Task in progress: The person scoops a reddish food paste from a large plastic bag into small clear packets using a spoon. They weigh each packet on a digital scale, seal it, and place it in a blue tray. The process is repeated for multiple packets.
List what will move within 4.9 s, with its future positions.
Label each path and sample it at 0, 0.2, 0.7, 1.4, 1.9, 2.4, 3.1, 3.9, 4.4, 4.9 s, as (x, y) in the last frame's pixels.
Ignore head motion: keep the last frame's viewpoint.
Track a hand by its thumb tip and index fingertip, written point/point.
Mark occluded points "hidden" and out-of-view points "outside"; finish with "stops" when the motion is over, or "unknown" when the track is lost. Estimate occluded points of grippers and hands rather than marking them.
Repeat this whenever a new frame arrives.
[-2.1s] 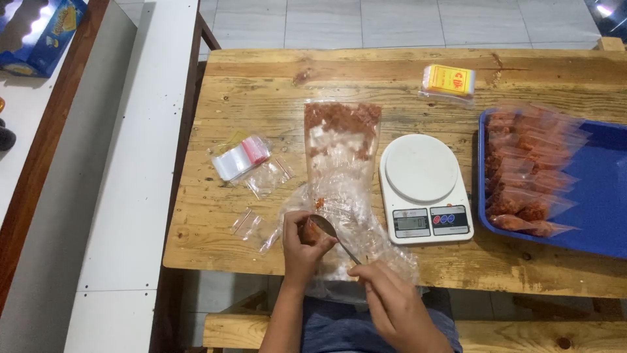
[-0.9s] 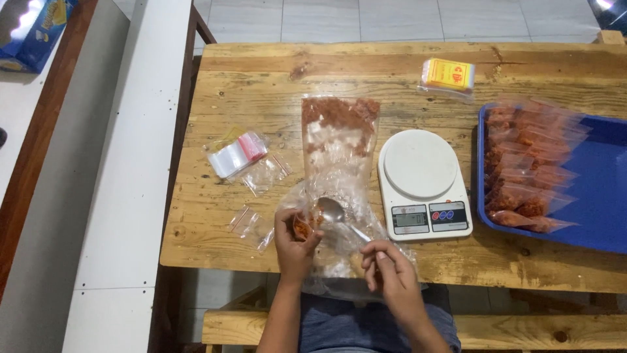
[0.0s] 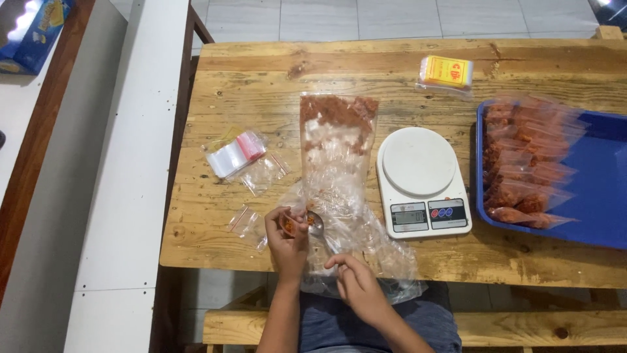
metal spoon: (325, 241) (330, 241) (324, 231) (340, 240) (341, 237) (341, 213) (540, 236) stops
small clear packet of red food: (290, 226) (289, 226) (288, 227) (307, 228) (306, 229) (295, 229) (381, 229) (428, 166) stops
left hand: (304, 226)/(289, 211) (303, 227)/(290, 212) (303, 225)/(289, 212) (330, 231)/(309, 213) (329, 232)/(310, 213) (320, 227)/(300, 210) (397, 237)/(381, 196) (337, 251)/(360, 219) (333, 262)/(339, 204) (438, 332)/(452, 316)
right hand: (342, 269)/(326, 269) (353, 265)/(342, 268) (339, 261)/(324, 263) (373, 281)/(356, 288) (372, 290)/(356, 285) (349, 249)/(358, 205) (388, 230)/(385, 221) (357, 310)/(349, 257) (356, 312)/(353, 252) (393, 200)/(401, 172)

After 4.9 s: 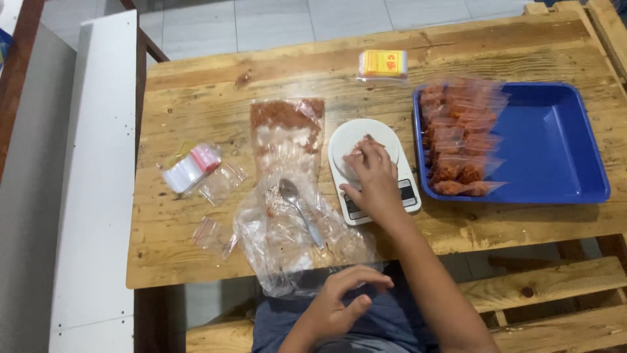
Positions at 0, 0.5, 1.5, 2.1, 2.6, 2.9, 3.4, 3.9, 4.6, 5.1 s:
small clear packet of red food: (364, 152) (379, 172) (568, 235) (574, 186) (550, 171) (541, 172) (537, 166) (536, 149) (534, 134) (533, 135)
left hand: (370, 295)/(390, 282) (367, 228)/(369, 216) (521, 245)/(522, 237) (542, 180)/(549, 173) (535, 167)/(539, 159) (527, 159)/(528, 142) (516, 154)/(521, 139) (524, 148)/(530, 128) (528, 131)/(541, 109) (514, 137)/(521, 123)
right hand: (343, 187)/(345, 159) (370, 192)/(366, 183) (557, 238)/(562, 222) (559, 180)/(570, 159) (532, 169)/(542, 151) (520, 159)/(529, 146) (520, 155)/(534, 144) (511, 151)/(523, 133) (511, 139)/(520, 124) (516, 141)/(528, 119)

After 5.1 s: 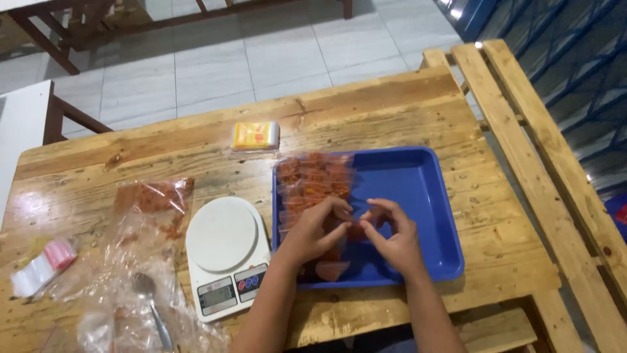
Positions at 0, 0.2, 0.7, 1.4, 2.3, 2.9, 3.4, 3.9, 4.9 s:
small clear packet of red food: (357, 228) (356, 228) (358, 221) (357, 225) (397, 188) (369, 232) stops
left hand: (349, 226)/(352, 212) (351, 229)/(353, 211) (342, 216)/(334, 213) (349, 228)/(348, 221) (357, 221)/(358, 210) (340, 208)/(345, 208) (348, 196)/(345, 173) (338, 204)/(340, 193) (333, 199)/(329, 192)
right hand: (363, 223)/(367, 202) (361, 227)/(365, 207) (366, 219)/(374, 203) (354, 225)/(357, 211) (394, 186)/(405, 172) (350, 191)/(348, 174) (359, 194)/(363, 189) (349, 199)/(347, 187) (349, 195)/(349, 183)

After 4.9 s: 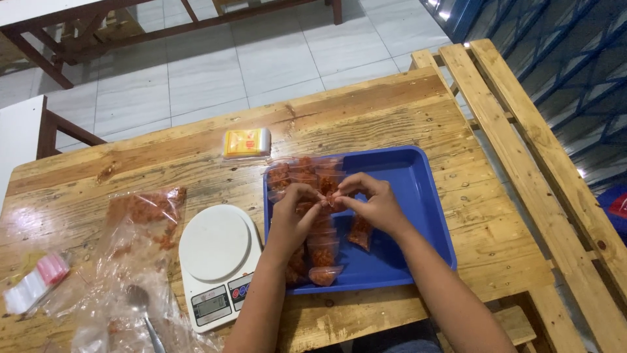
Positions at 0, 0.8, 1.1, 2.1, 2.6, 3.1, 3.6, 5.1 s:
small clear packet of red food: (332, 203) (331, 205) (331, 205) (328, 206) (331, 206) (330, 209) (331, 205) (358, 206)
left hand: (323, 203)/(318, 197) (325, 203)/(315, 192) (325, 203)/(315, 191) (322, 201)/(319, 195) (324, 207)/(325, 196) (326, 214)/(326, 208) (323, 209)/(324, 205) (306, 193)/(310, 192)
right hand: (338, 199)/(338, 187) (339, 194)/(329, 195) (341, 196)/(330, 200) (338, 200)/(330, 197) (338, 205)/(337, 196) (335, 212)/(333, 198) (343, 206)/(336, 194) (368, 193)/(357, 175)

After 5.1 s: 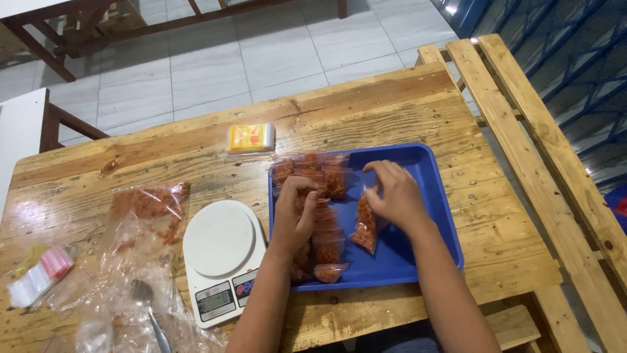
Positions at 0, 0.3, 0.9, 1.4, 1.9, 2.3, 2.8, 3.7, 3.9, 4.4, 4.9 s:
small clear packet of red food: (335, 185) (335, 185) (340, 188) (338, 202) (338, 204) (344, 204) (348, 201) (342, 187) (339, 195) (331, 199) (329, 200)
left hand: (313, 190)/(317, 189) (316, 190)/(319, 191) (328, 193)/(324, 183) (333, 206)/(336, 199) (333, 206)/(329, 204) (331, 202)/(317, 202) (329, 200)/(315, 205) (327, 196)/(324, 184) (344, 211)/(339, 190) (327, 209)/(324, 202) (335, 206)/(324, 183)
right hand: (374, 190)/(364, 172) (360, 183)/(359, 164) (349, 185)/(352, 187) (342, 203)/(343, 206) (341, 205)/(340, 208) (351, 196)/(352, 204) (356, 188)/(353, 192) (346, 198)/(348, 175) (345, 202)/(342, 186) (342, 196)/(339, 185) (337, 197)/(327, 186)

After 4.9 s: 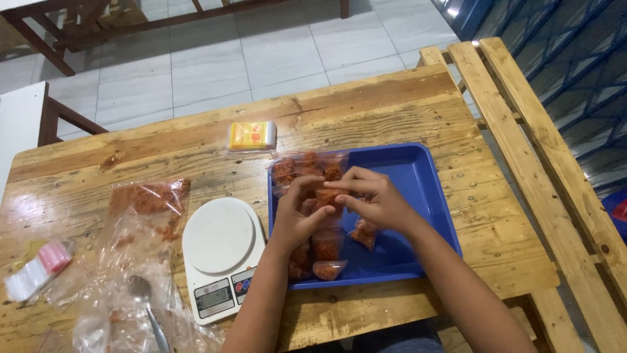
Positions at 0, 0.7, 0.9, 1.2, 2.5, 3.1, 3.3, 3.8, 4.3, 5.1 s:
small clear packet of red food: (377, 195) (377, 195) (377, 195) (377, 195) (339, 194) (334, 194) (332, 196) (336, 194) (339, 191) (346, 193)
small clear packet of red food: (330, 198) (330, 193) (350, 176) (391, 163) (401, 176) stops
left hand: (335, 204)/(325, 181) (332, 203)/(315, 169) (310, 191)/(314, 170) (313, 193)/(325, 182) (329, 202)/(329, 185) (331, 205)/(321, 174) (336, 208)/(321, 171) (332, 205)/(319, 169) (329, 197)/(321, 170) (341, 210)/(334, 179)
right hand: (338, 195)/(328, 184) (341, 203)/(336, 181) (360, 183)/(357, 162) (397, 164)/(401, 145) (338, 205)/(338, 187) (334, 207)/(331, 188) (337, 202)/(337, 185) (342, 204)/(334, 186) (341, 205)/(333, 189) (337, 201)/(341, 188)

